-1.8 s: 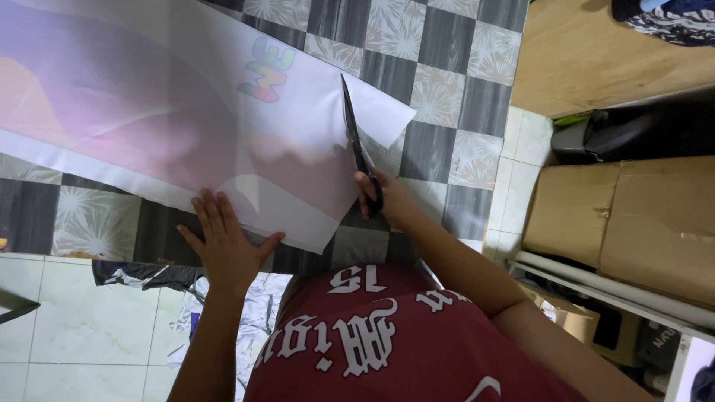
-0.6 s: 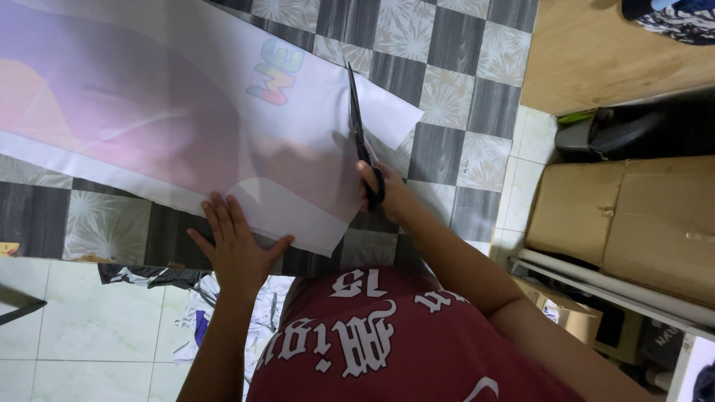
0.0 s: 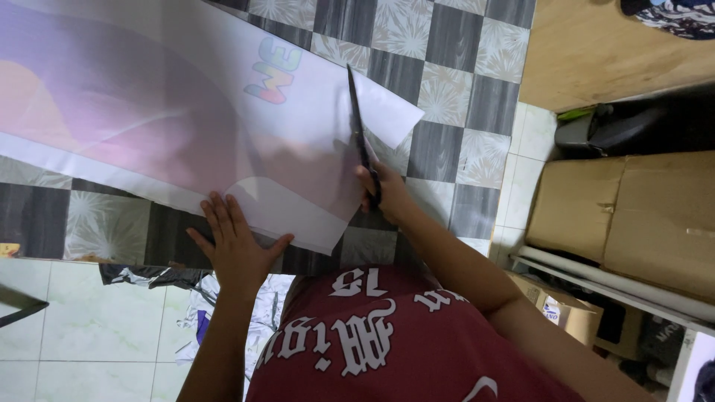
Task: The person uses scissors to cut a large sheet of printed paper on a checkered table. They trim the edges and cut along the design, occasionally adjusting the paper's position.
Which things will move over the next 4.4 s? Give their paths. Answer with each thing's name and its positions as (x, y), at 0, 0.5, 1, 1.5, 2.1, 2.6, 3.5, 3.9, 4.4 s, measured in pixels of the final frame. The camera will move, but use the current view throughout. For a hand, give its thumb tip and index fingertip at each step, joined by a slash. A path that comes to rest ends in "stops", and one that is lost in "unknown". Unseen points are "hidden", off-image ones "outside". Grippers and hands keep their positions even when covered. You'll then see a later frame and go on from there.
large black scissors: (361, 140) (468, 173) (470, 214) (423, 261) (409, 261) (402, 261) (383, 244) stops
large pastel pink and lilac printed sheet: (162, 106) (162, 106) (162, 106) (162, 106) (241, 108) (241, 111) stops
small white corner offcut: (388, 112) (392, 103) (373, 284) hidden hidden hidden hidden hidden hidden
left hand: (294, 235)/(230, 196) (421, 147)/(411, 118) (365, 291)/(364, 280) (337, 271)/(331, 269) (332, 235)/(329, 236) (332, 239)/(331, 239) (338, 247)/(334, 248) stops
right hand: (354, 164)/(362, 175) (453, 212)/(450, 220) (468, 248)/(477, 249) (450, 293)/(461, 296) (438, 293)/(446, 297) (430, 292)/(437, 295) (411, 273)/(416, 268) (410, 270)/(421, 267) (411, 274)/(423, 269)

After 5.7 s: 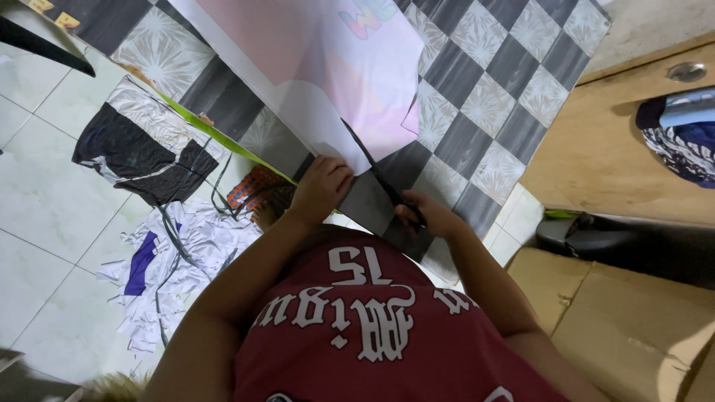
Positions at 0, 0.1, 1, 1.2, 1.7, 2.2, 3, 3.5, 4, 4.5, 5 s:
large black scissors: (381, 176) (380, 177) (366, 153) (367, 155) (356, 133) (354, 130) (350, 110) (361, 103) (364, 93) (365, 87) (368, 80)
large pastel pink and lilac printed sheet: (296, 45) (294, 43) (290, 38) (290, 37) (284, 27) (285, 26) (285, 22) stops
right hand: (391, 208)/(401, 216) (391, 211)/(402, 217) (376, 181)/(379, 191) (375, 184)/(383, 194) (371, 159)/(375, 172) (366, 153)/(368, 171) (371, 140)/(378, 147) (385, 130)/(399, 132) (392, 120)/(408, 114) (400, 110)/(409, 102) (408, 99)/(413, 88)

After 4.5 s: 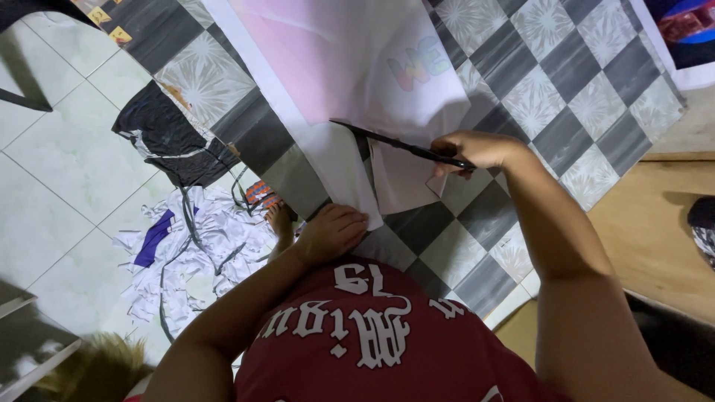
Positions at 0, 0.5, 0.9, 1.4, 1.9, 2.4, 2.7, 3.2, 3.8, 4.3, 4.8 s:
large black scissors: (400, 144) (404, 138) (391, 130) (387, 123) (381, 111) (381, 104) (378, 96) (367, 99) (353, 109) (381, 154) (354, 203)
curved white offcut: (342, 171) (342, 173) (339, 170) (339, 172) (340, 172) (341, 172) (342, 171) (339, 170) (341, 174) (230, 267) hidden
left hand: (368, 231)/(366, 226) (367, 230)/(367, 225) (367, 230)/(366, 224) (366, 228)/(369, 221) (365, 228)/(366, 223) (367, 228)/(367, 222) (366, 226)/(368, 221) (367, 223)/(368, 219) (366, 230)/(369, 222) (223, 274)/(223, 259) (295, 131)/(292, 125)
right hand: (430, 177)/(442, 168) (441, 166)/(450, 155) (431, 162)/(443, 147) (430, 152)/(428, 132) (428, 134)/(432, 119) (423, 125)/(429, 107) (421, 114)/(426, 95) (406, 121)/(420, 96) (392, 133)/(405, 110) (421, 201)/(412, 182) (365, 257)/(374, 253)

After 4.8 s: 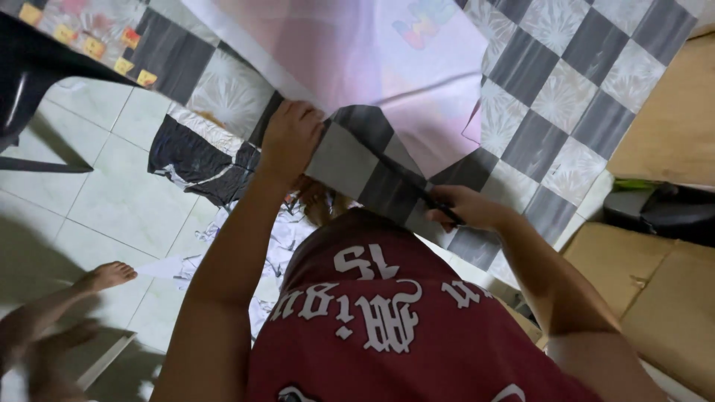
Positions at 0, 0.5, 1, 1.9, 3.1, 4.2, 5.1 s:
large black scissors: (397, 171) (379, 156) (361, 144) (359, 147) (339, 123) (301, 84) (272, 55)
large pastel pink and lilac printed sheet: (330, 39) (323, 34) (315, 30) (313, 24) (308, 12) outside outside
long white edge strip: hidden hidden hidden hidden (273, 73) (264, 66) (248, 51)
right hand: (422, 218)/(428, 213) (397, 194)/(403, 195) (378, 180)/(380, 179) (374, 186)/(384, 187) (357, 162)/(370, 159) (315, 115)/(335, 123) (288, 92)/(311, 98)

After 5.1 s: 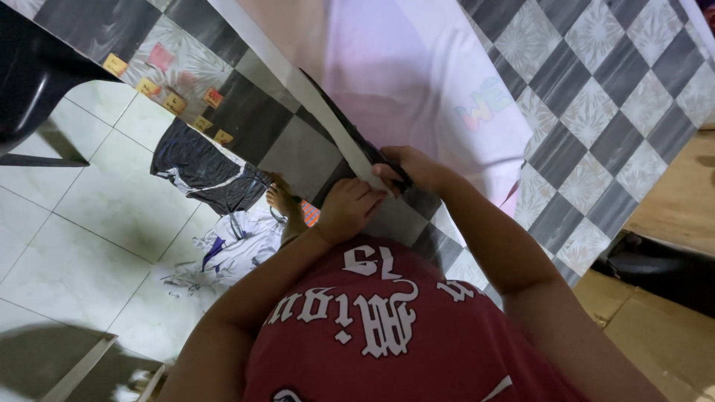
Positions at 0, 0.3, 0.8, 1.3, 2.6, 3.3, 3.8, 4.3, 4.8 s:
large black scissors: (355, 134) (351, 131) (336, 110) (331, 111) (312, 90) (287, 66) (288, 66) (269, 46) (255, 34)
large pastel pink and lilac printed sheet: (374, 67) (373, 62) (368, 54) (364, 52) (347, 21) (345, 8) stops
long white edge strip: (330, 123) (327, 121) (316, 106) (307, 102) (281, 79) (237, 26) stops
left hand: (382, 197)/(384, 194) (384, 197)/(380, 195) (386, 200)/(385, 197) (387, 201)/(384, 197) (231, 62)/(225, 21) (206, 41)/outside (207, 39)/outside (204, 37)/outside (201, 36)/outside
right hand: (368, 171)/(385, 176) (363, 167)/(380, 173) (348, 147)/(369, 155) (345, 157)/(361, 157) (336, 134)/(340, 132) (298, 111)/(313, 112) (296, 111)/(319, 109) (274, 87)/(298, 91) (258, 76)/(286, 83)

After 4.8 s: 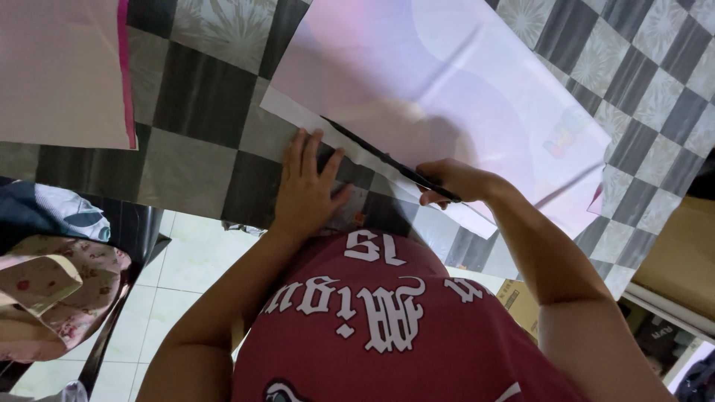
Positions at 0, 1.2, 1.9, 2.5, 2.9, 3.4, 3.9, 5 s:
large black scissors: (390, 161) (379, 149) (376, 153) (370, 144) (368, 145) (355, 139) (347, 132) (395, 203)
long white edge strip: (377, 165) (377, 165) (377, 165) (377, 165) (377, 165) (377, 165) (377, 165) (404, 229)
left hand: (353, 181)/(342, 148) (359, 188)/(349, 153) (273, 129)/(275, 105) (285, 113)/(315, 72) (284, 116)/(317, 73) (283, 117)/(317, 73) (289, 114)/(316, 73) (332, 150)/(366, 103)
right hand: (414, 205)/(425, 193) (390, 190)/(407, 181) (391, 189)/(402, 182) (395, 191)/(392, 156) (397, 190)/(390, 160) (380, 185)/(382, 163) (370, 180)/(384, 168) (406, 250)/(417, 248)

